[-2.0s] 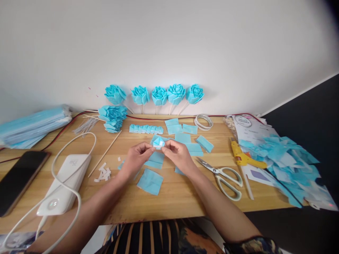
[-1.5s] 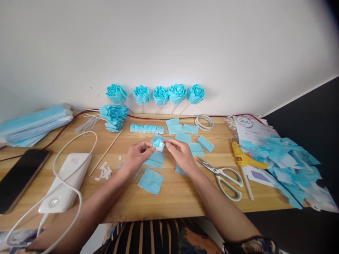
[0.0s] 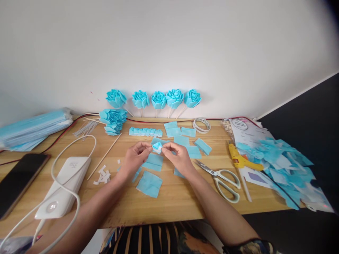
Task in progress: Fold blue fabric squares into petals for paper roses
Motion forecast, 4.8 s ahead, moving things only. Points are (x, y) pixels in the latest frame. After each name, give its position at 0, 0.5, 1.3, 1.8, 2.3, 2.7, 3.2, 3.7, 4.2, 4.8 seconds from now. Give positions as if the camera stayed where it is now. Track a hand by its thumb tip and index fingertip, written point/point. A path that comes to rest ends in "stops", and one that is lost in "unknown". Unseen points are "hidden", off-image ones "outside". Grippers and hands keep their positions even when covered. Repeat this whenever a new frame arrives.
left hand: (154, 147)/(150, 149) (155, 152)/(155, 154) (155, 153)/(154, 155) (153, 153)/(154, 154) (152, 147)/(152, 150) (154, 149)/(150, 154) (150, 146)/(149, 150) (155, 153)/(156, 151) (154, 154)/(155, 154) (154, 154)/(156, 155)
right hand: (162, 149)/(162, 152) (160, 151)/(159, 154) (159, 152)/(156, 156) (159, 152)/(156, 157) (162, 150)/(160, 153) (162, 148)/(159, 152) (160, 151)/(161, 156) stops

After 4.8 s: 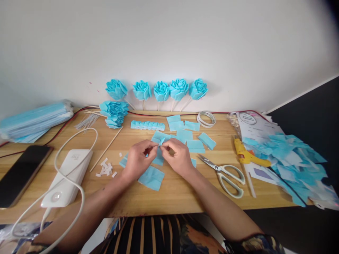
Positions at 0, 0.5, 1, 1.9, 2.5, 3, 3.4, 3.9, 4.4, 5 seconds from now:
left hand: (156, 148)/(159, 149) (156, 147)/(157, 150) (156, 145)/(158, 147) (157, 147)/(157, 150) (159, 144)/(154, 148) (158, 145)/(155, 150) (157, 144)/(153, 150) (160, 147)/(156, 152) (158, 145)/(154, 151) (154, 139)/(151, 150)

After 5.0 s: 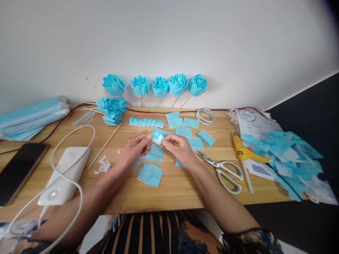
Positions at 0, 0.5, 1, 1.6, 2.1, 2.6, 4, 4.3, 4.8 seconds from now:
left hand: (153, 136)/(150, 147) (151, 137)/(150, 140) (157, 144)/(156, 144) (155, 144)/(157, 144) (155, 145)/(157, 146) (155, 145)/(156, 146) (155, 145)/(157, 146) (153, 145)/(156, 147) (154, 145)/(155, 149)

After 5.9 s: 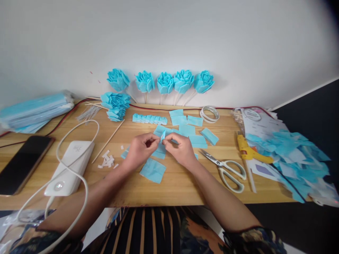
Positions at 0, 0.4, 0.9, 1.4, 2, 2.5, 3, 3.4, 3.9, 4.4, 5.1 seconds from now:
folded blue fabric petal: (163, 135) (163, 135) (162, 132) (161, 133) (162, 134) (162, 132) (169, 127) (166, 130) (166, 130) (166, 129) (161, 135)
pleated blue fabric rectangle: (132, 157) (132, 157) (132, 157) (132, 157) (132, 157) (132, 157) (132, 157) (132, 157) (132, 157) (145, 152) (149, 155)
left hand: (159, 141)/(160, 144) (158, 141)/(160, 144) (160, 141)/(160, 142) (158, 141)/(159, 140) (158, 141)/(160, 144) (154, 137)/(153, 140) (118, 138)/(118, 139) (107, 151)/(108, 156) (113, 157)/(120, 156) (136, 159)/(147, 156) (160, 133)/(156, 137)
right hand: (165, 141)/(165, 145) (165, 142)/(165, 145) (165, 140)/(166, 144) (165, 140)/(165, 145) (165, 141)/(165, 145) (167, 138)/(167, 142) (172, 133)/(172, 137) (169, 134)/(170, 138) (169, 134)/(170, 137) (170, 134)/(170, 137) (166, 139)/(164, 143)

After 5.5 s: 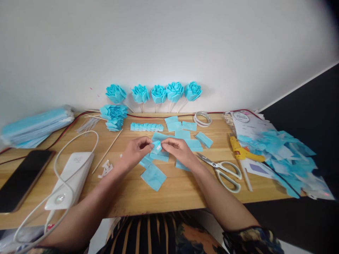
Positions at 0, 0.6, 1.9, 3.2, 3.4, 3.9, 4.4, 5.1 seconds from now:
folded blue fabric petal: (157, 146) (158, 147) (158, 144) (158, 143) (158, 142) (159, 138) stops
left hand: (155, 145)/(152, 149) (155, 146)/(152, 149) (162, 148)/(158, 149) (160, 147)/(157, 138) (159, 146)/(157, 137) (159, 146)/(158, 150) (158, 145)/(159, 147) (157, 145)/(157, 146)
right hand: (163, 145)/(160, 148) (163, 145)/(161, 150) (162, 147)/(166, 149) (164, 145)/(166, 148) (165, 143)/(167, 147) (165, 142)/(165, 146) (162, 144)/(163, 147) (162, 145)/(161, 149)

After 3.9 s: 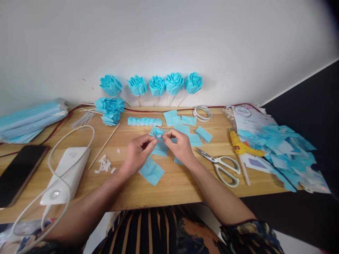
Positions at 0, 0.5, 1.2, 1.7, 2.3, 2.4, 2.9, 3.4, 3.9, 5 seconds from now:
folded blue fabric petal: (157, 133) (157, 133) (157, 133) (158, 134) (158, 135) (158, 135) (156, 136) (155, 140) (155, 140) (156, 137)
left hand: (157, 141)/(156, 145) (156, 140)/(157, 142) (155, 139)/(155, 141) (154, 140)/(156, 142) (153, 140)/(157, 142) (153, 140)/(157, 141) (149, 132)/(149, 134) (153, 138)/(151, 141) (153, 135)/(153, 139) (151, 138)/(148, 142)

